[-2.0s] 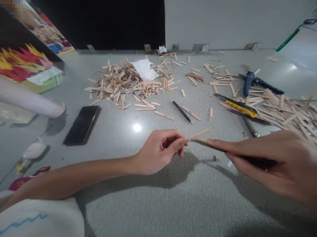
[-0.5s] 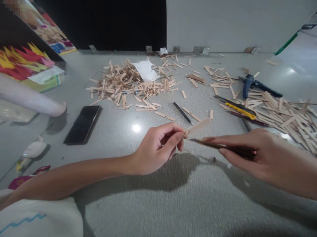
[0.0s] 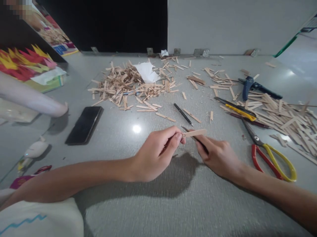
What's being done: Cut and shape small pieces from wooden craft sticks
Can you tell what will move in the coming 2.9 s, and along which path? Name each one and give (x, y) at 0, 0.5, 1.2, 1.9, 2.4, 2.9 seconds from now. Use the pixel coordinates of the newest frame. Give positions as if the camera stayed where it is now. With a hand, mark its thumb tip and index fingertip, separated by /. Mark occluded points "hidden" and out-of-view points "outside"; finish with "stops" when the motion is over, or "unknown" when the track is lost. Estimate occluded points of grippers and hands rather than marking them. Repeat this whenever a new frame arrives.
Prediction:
wooden craft stick: (194, 133) (195, 134) (206, 166) (226, 172) (211, 152) (222, 170)
slim yellow-brown utility knife: (197, 140) (196, 140) (204, 167) stops
scissors with red and yellow handles: (261, 145) (261, 145) (266, 148) (248, 150) hidden outside
left hand: (183, 134)/(183, 148) (182, 136)/(183, 138) (197, 143)/(194, 154) (233, 121)/(248, 135) (213, 116)/(224, 120) (221, 140)/(238, 141)
right hand: (199, 141)/(189, 134) (197, 144)/(187, 137) (280, 168)/(268, 171) (250, 157)/(244, 156) outside/(244, 213) outside

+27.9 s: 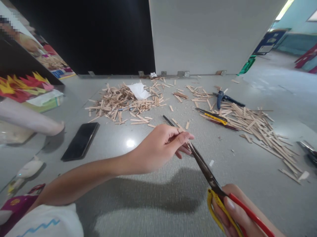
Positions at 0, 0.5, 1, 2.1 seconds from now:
wooden craft stick: (189, 144) (193, 142) (189, 137) (176, 131)
left hand: (192, 134)/(195, 147) (196, 134)/(202, 141) (192, 127)/(197, 139) (179, 136)/(181, 136)

